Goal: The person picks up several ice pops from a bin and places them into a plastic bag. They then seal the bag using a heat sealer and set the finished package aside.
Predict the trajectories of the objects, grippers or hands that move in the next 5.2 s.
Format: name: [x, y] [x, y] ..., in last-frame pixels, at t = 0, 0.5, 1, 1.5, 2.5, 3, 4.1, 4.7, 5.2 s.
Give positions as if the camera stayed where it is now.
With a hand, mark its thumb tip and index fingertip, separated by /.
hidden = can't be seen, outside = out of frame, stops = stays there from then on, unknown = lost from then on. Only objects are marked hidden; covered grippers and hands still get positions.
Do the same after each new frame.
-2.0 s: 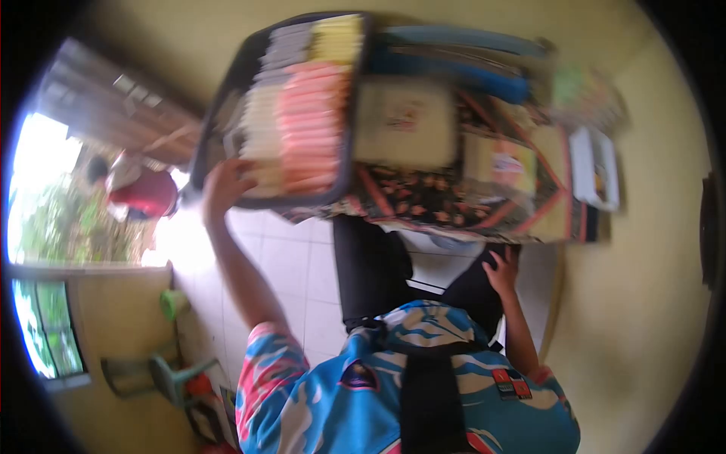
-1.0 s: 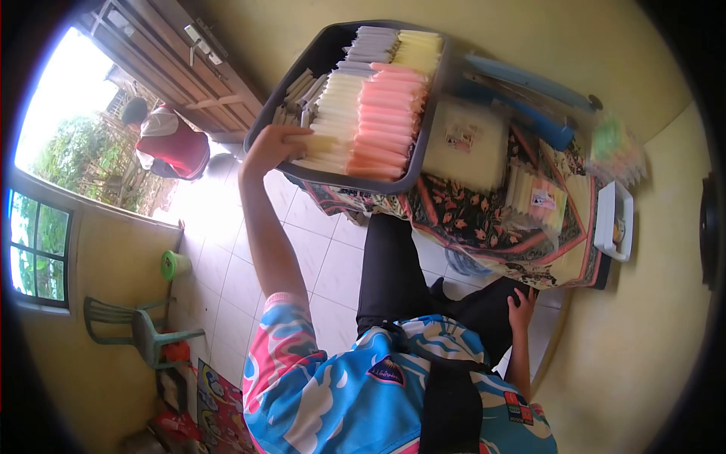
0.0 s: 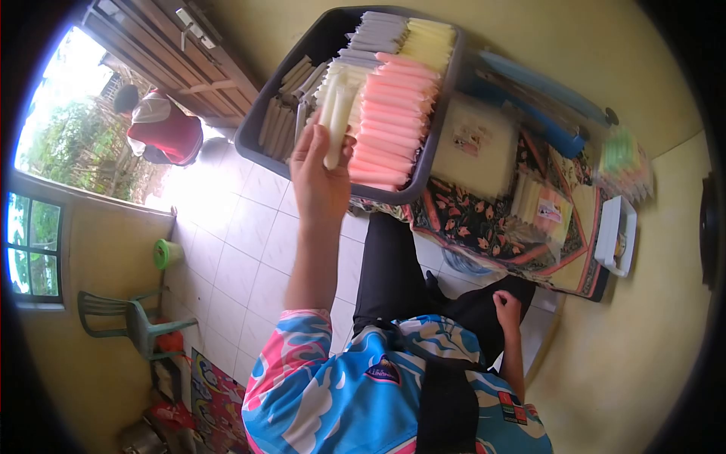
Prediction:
white ice pop: [337, 127] [451, 172] [525, 235] [555, 252] [551, 253] [549, 254] [526, 264] [539, 236] [543, 221]
white ice pop: [327, 116] [449, 144] [522, 211] [511, 201] [512, 210] [515, 221] [511, 250] [522, 246] [521, 247]
left hand: [314, 129]/[329, 111] [424, 163]/[447, 161] [509, 225]/[517, 207] [496, 211]/[505, 199] [497, 214]/[507, 208] [517, 238]/[514, 214] [518, 256]/[517, 247] [525, 240]/[528, 235] [527, 241]/[529, 236]
right hand: [495, 295]/[498, 293] [493, 266]/[491, 261] [532, 244]/[531, 225] [567, 245]/[557, 237] unknown

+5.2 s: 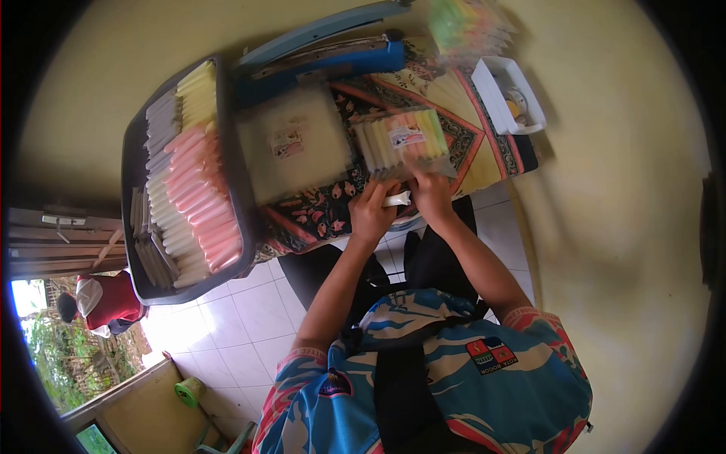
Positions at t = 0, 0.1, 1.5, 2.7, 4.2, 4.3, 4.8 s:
white ice pop: [395, 200] [395, 200] [433, 200] [396, 170] [390, 151] [390, 149] hidden
right hand: [412, 176]/[407, 154] [411, 176]/[406, 153] [444, 189]/[434, 184] [403, 188]/[397, 167] [403, 182]/[401, 160] [404, 183]/[402, 162] [412, 182]/[414, 171]

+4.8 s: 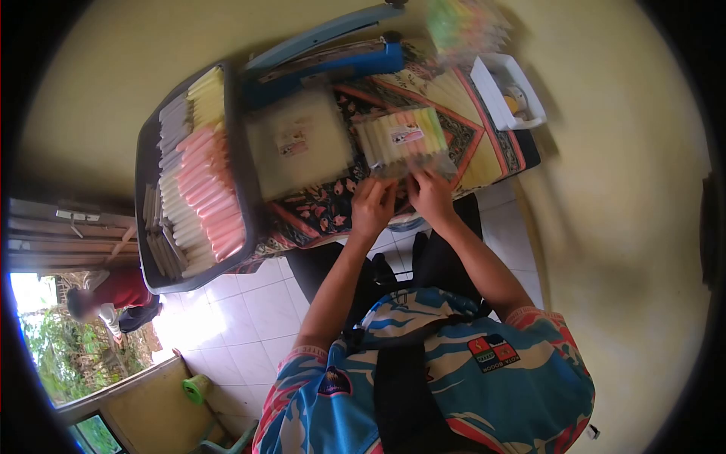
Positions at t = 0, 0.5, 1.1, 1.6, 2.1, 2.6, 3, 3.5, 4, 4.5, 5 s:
grey ice pop: hidden hidden hidden hidden hidden hidden hidden [157, 242] [292, 264] [407, 228] [423, 211]
grey ice pop: hidden hidden hidden hidden hidden hidden hidden [152, 245] [281, 256] [399, 231] [362, 218]
left hand: [393, 188]/[392, 184] [386, 196]/[384, 183] [169, 263]/[163, 257] [170, 249]/[160, 244] [173, 256]/[158, 258] [169, 257]/[156, 253] [171, 250]/[160, 248] [160, 250]/[152, 248] [283, 264]/[277, 244] [409, 241]/[410, 241] [382, 212]/[379, 211]
right hand: [410, 177]/[411, 166] [408, 181]/[404, 167] [401, 263]/[398, 256] [447, 241]/[448, 229] [449, 228]/[449, 216] [449, 224]/[449, 215] [449, 225]/[450, 216] [450, 226]/[452, 216] [416, 234]/[412, 226] [415, 228]/[410, 216] [442, 211]/[440, 203]

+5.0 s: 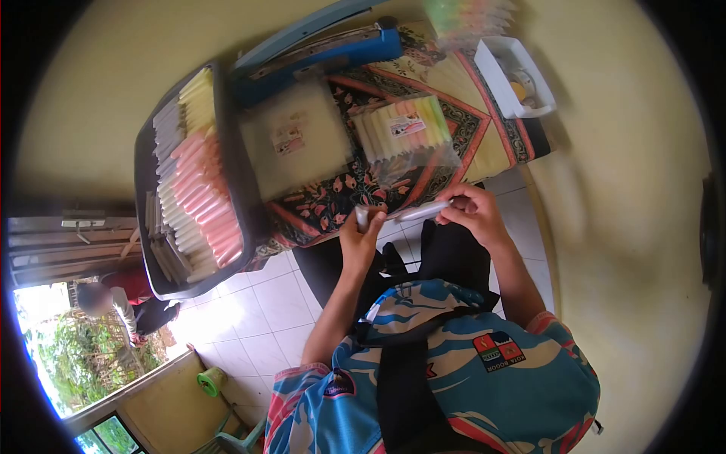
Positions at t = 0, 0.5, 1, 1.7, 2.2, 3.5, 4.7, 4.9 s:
grey ice pop: [424, 211] [418, 193] [394, 173] [382, 149] [374, 142] hidden hidden hidden
grey ice pop: [362, 218] [394, 190] [387, 191] [386, 191] [388, 192] [350, 200] [438, 196] [424, 196]
left hand: [382, 212]/[379, 210] [393, 188]/[390, 175] [386, 191]/[385, 180] [386, 191]/[385, 182] [386, 191]/[385, 182] [354, 191]/[373, 186] [396, 187]/[390, 176] [395, 186]/[390, 182]
right hand: [445, 211]/[443, 202] [433, 219]/[432, 210] [407, 197]/[405, 190] [402, 181]/[397, 172] [399, 178]/[383, 156] [407, 210]/[405, 192] [453, 209]/[456, 201] [437, 214]/[438, 204]

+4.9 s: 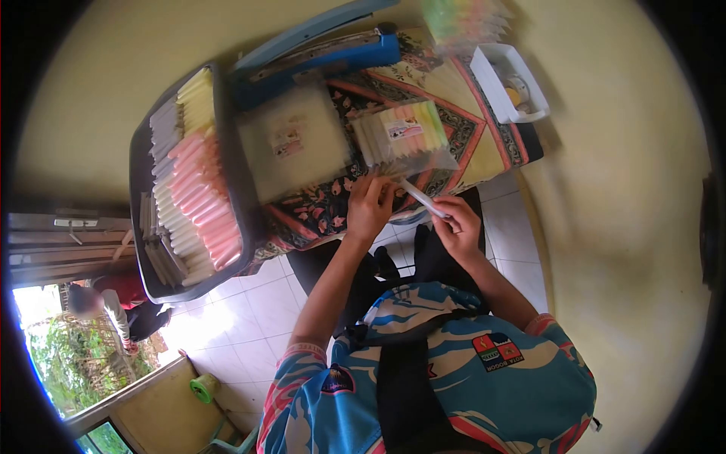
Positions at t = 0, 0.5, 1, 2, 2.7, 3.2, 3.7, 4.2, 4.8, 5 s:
grey ice pop: [423, 199] [388, 173] [376, 151] [367, 142] [366, 142] hidden hidden hidden hidden hidden
left hand: [393, 189]/[389, 184] [386, 187]/[385, 184] [385, 187]/[383, 183] [385, 188]/[383, 185] [385, 187]/[384, 185] [395, 195]/[382, 181] [387, 185]/[396, 170] [375, 190]/[374, 185] stops
right hand: [435, 216]/[436, 206] [401, 196]/[396, 182] [394, 186]/[384, 168] [399, 178]/[385, 149] [394, 182]/[381, 157] [408, 194]/[407, 182] [453, 169]/[449, 159] [452, 168]/[455, 155] [459, 165]/[455, 151] [461, 171]/[455, 155]

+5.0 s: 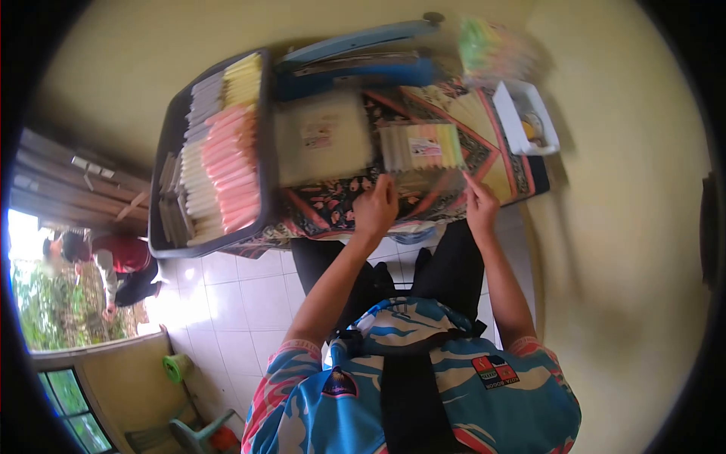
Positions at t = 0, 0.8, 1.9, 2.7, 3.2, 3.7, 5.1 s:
left hand: [391, 187]/[389, 186] [394, 202]/[396, 190] [390, 181]/[380, 178] [391, 185]/[390, 181] [386, 188]/[390, 183] stops

